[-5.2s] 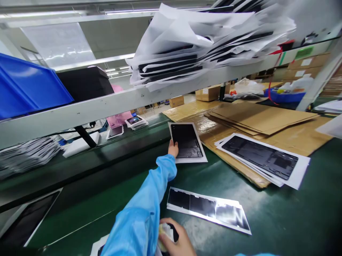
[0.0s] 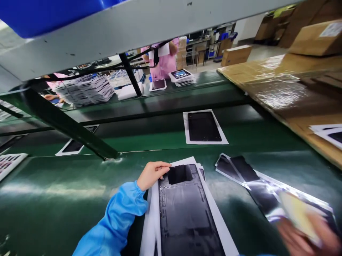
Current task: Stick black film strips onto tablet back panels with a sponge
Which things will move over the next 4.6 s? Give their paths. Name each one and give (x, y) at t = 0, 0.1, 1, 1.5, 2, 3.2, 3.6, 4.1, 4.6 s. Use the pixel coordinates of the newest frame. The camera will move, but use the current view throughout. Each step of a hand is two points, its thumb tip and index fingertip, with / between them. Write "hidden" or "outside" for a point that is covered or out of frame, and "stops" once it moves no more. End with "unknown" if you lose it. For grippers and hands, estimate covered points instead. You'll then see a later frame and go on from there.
yellow and white sponge: hidden (247, 191) (196, 174) stops
left hand: (169, 168)/(171, 166) (169, 168)/(172, 166) (170, 170)/(172, 169) (170, 170)/(172, 171) (170, 170)/(172, 170) (170, 173)/(173, 171) (170, 174)/(173, 171) (171, 173)/(170, 161) (168, 189)/(174, 181)

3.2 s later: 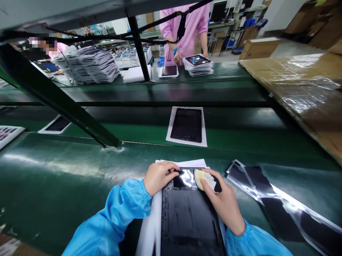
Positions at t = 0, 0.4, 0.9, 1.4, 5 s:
left hand: (175, 173)/(179, 170) (175, 173)/(179, 170) (177, 173)/(177, 160) (172, 190)/(179, 182) unknown

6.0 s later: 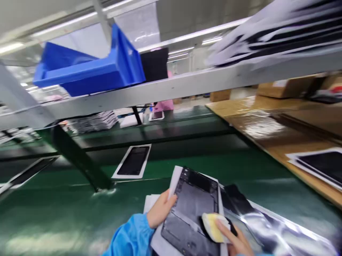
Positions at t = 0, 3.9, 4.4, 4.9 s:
yellow and white sponge: hidden hidden (204, 228) outside
black tablet back panel on white sheet: (191, 211) (229, 149) (218, 150) (218, 150)
black film strip: (262, 228) (262, 228) (262, 228) (266, 237)
left hand: (180, 194)/(183, 192) (232, 142)/(228, 141) (253, 204)/(254, 190) (255, 242)/(261, 216)

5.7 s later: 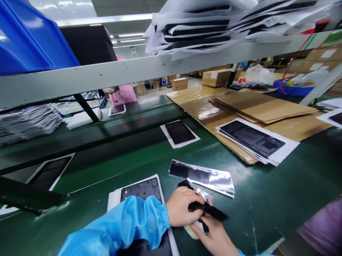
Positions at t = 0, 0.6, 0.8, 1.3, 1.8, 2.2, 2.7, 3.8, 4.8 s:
yellow and white sponge: (196, 228) (225, 219) (186, 217) (151, 222) (166, 183) (160, 184) (156, 187) (153, 188) (153, 189)
black film strip: (211, 209) (173, 204) (162, 205) (149, 214) (146, 188) (147, 192) (146, 193) stops
left hand: (200, 211)/(206, 204) (153, 196)/(163, 190) (142, 204)/(152, 197) (133, 211)/(139, 206) (130, 184)/(135, 182) (132, 187)/(137, 187) stops
right hand: (191, 222)/(189, 214) (219, 211)/(212, 202) (186, 205)/(178, 196) (158, 222)/(148, 227) (163, 177)/(165, 177) (155, 181)/(159, 183) (153, 184)/(155, 179) (152, 187)/(151, 182) (151, 187)/(151, 183)

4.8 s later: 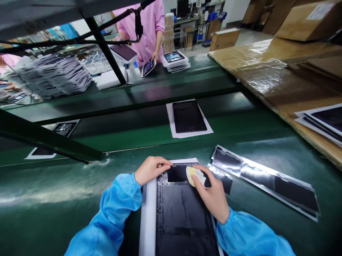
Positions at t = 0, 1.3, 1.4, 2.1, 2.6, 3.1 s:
left hand: (168, 166)/(173, 166) (169, 167)/(173, 167) (169, 168)/(173, 167) (168, 168)/(173, 166) (171, 171)/(175, 160) (169, 177)/(171, 170)

